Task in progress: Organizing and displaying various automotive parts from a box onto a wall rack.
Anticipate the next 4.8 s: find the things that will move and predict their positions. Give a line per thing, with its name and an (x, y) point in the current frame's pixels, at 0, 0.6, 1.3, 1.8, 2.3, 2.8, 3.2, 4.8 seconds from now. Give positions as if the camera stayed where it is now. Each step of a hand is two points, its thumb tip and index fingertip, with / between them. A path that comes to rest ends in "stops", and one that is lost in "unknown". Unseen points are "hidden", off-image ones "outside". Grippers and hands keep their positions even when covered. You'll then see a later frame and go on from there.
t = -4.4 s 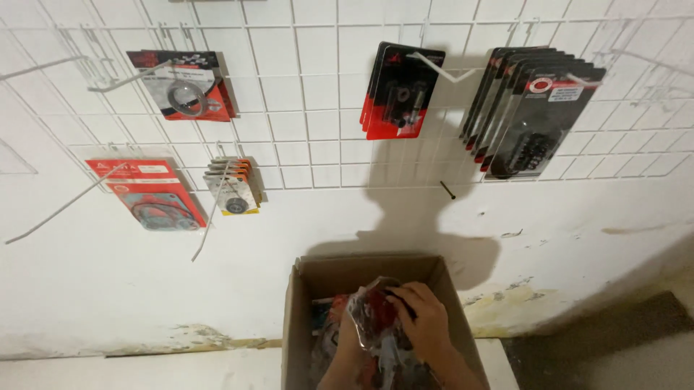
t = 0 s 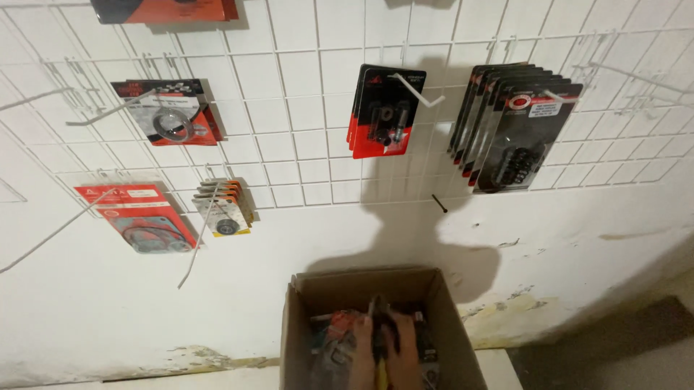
red blister pack of rollers: (375, 323) (380, 330) (363, 355) (374, 357) (370, 345) (371, 356) (372, 358) hidden
gray and yellow cloth: (383, 341) (416, 370) (370, 362) (396, 348) (373, 358) (382, 357) (382, 361) (373, 317)
left hand: (362, 325)/(375, 315) (365, 336)/(362, 324) (352, 340)/(378, 336) (354, 346)/(376, 340) stops
right hand: (389, 341)/(385, 317) (401, 348)/(394, 341) (375, 386)/(367, 347) (394, 360)/(380, 335) (386, 381)/(371, 350) (382, 375)/(375, 354) (390, 379)/(378, 353) (367, 326)/(364, 317)

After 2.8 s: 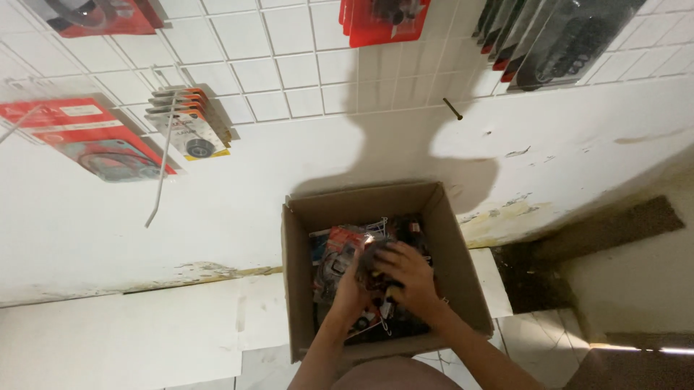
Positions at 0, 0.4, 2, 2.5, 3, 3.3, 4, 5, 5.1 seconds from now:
red blister pack of rollers: (370, 263) (371, 265) hidden hidden (367, 263) (356, 239) stops
gray and yellow cloth: (382, 265) (382, 269) (370, 225) (383, 247) (399, 276) (368, 277) (368, 259) (383, 278) (381, 286)
right hand: (382, 283)/(375, 263) (390, 285)/(378, 262) (364, 234)/(361, 225) unknown

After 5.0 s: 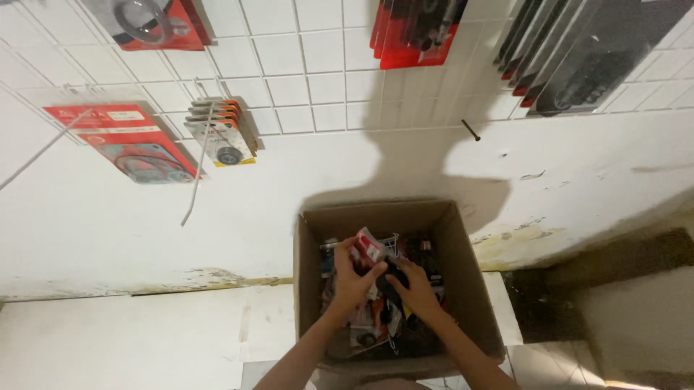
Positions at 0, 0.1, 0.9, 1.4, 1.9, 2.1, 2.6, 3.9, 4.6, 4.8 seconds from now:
red blister pack of rollers: (369, 252) (370, 252) (412, 184) hidden hidden hidden hidden hidden hidden hidden
left hand: (386, 265)/(356, 238) (384, 265)/(354, 239) (380, 197)/(377, 168) unknown
right hand: (391, 273)/(391, 258) (394, 272)/(390, 260) (436, 208)/(443, 185) unknown

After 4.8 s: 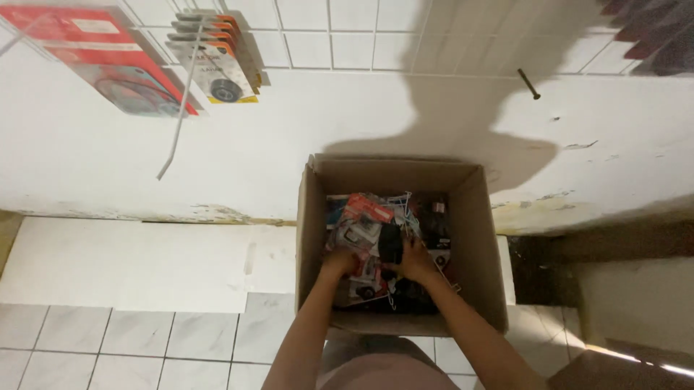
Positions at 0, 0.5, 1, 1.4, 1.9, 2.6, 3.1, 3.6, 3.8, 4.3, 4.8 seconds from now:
gray and yellow cloth: (393, 247) (417, 248) (407, 256) (405, 258) (403, 268) (399, 277) (374, 291) (408, 277) (404, 259) (414, 251) (425, 279)
orange-red gasket packet: (358, 226) (351, 243) (346, 236) (350, 242) (374, 264) (357, 262) (342, 245) (343, 250) (338, 248) (317, 265) (319, 260)
left hand: (359, 267)/(356, 263) (346, 271)/(334, 263) (332, 265)/(325, 251) (337, 259)/(327, 249) (370, 275)/(371, 267) (355, 279)/(343, 272) (334, 255)/(316, 237) (349, 263)/(344, 269) (365, 264)/(352, 252) (337, 253)/(330, 240) (348, 261)/(340, 251)
right hand: (386, 260)/(404, 229) (425, 257)/(424, 245) (420, 248)/(416, 238) (416, 250)/(413, 240) (411, 260)/(405, 248) (399, 266)/(413, 251) (374, 281)/(377, 259) (410, 264)/(415, 245) (395, 248)/(402, 233) (408, 246)/(410, 225) (407, 276)/(411, 264)

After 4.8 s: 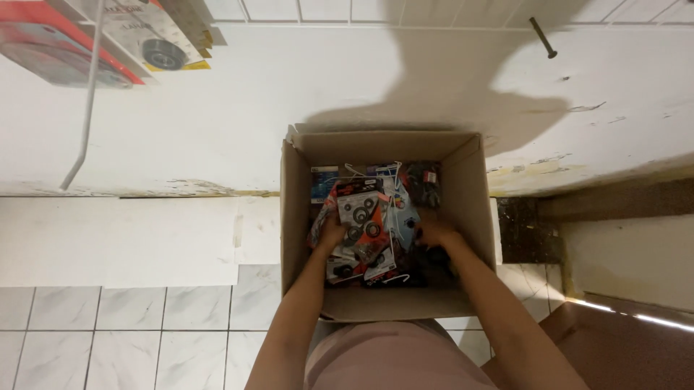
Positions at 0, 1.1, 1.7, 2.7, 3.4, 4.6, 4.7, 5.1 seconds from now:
gray and yellow cloth: (432, 247) (402, 193) (398, 193) (387, 202) (391, 195) (388, 231) (387, 229) (384, 211)
black, gray and orange oil seal pack: (362, 218) (371, 200) (376, 207) (399, 208) (406, 203) (385, 196) (375, 194) (382, 189)
orange-red gasket packet: (323, 222) (337, 283) stops
left hand: (353, 224)/(344, 213) (358, 192)/(371, 193) (359, 212)/(378, 200) (360, 208)/(379, 204) (372, 201)/(401, 193) (351, 180)/(381, 191) (341, 186)/(380, 184) (357, 176)/(397, 179)
right hand: (414, 244)/(417, 231) (390, 208)/(406, 171) (388, 203)/(398, 168) (377, 215)/(375, 190) (382, 210)/(379, 188) (368, 253)/(367, 227) (391, 234)/(391, 209) (379, 214)/(382, 180)

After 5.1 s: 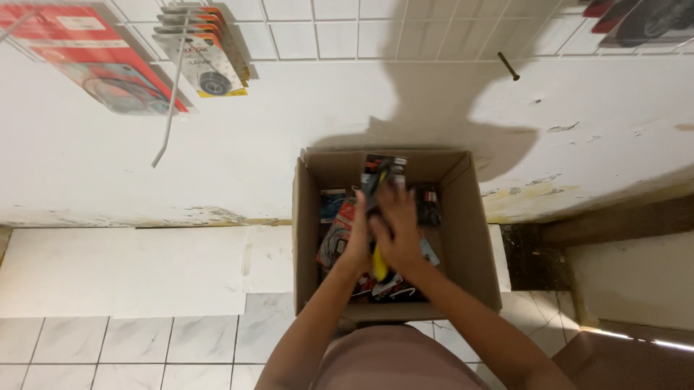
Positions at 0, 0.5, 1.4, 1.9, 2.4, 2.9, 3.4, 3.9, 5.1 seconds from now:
gray and yellow cloth: (381, 217) (394, 200) (390, 196) (385, 216) (396, 218) (392, 220) (373, 203) (372, 207) (377, 214)
black, gray and orange oil seal pack: (380, 200) (383, 205) (379, 204) (360, 216) (354, 226) (345, 213) (351, 219) (341, 225) (368, 234)
left hand: (357, 188)/(393, 193) (366, 199)/(391, 207) (367, 199)/(395, 195) (366, 201)/(378, 205) (360, 219)/(365, 220) (350, 214)/(352, 218) (344, 212)/(362, 211) (342, 216)/(345, 206) (364, 193)/(375, 213)
right hand: (376, 219)/(378, 189) (394, 180)/(402, 160) (383, 186)/(391, 156) (416, 202)/(408, 191) (442, 183)/(433, 186) (441, 197)/(434, 197) (380, 218)/(363, 204) (406, 250)/(407, 215) (379, 247)/(382, 198)

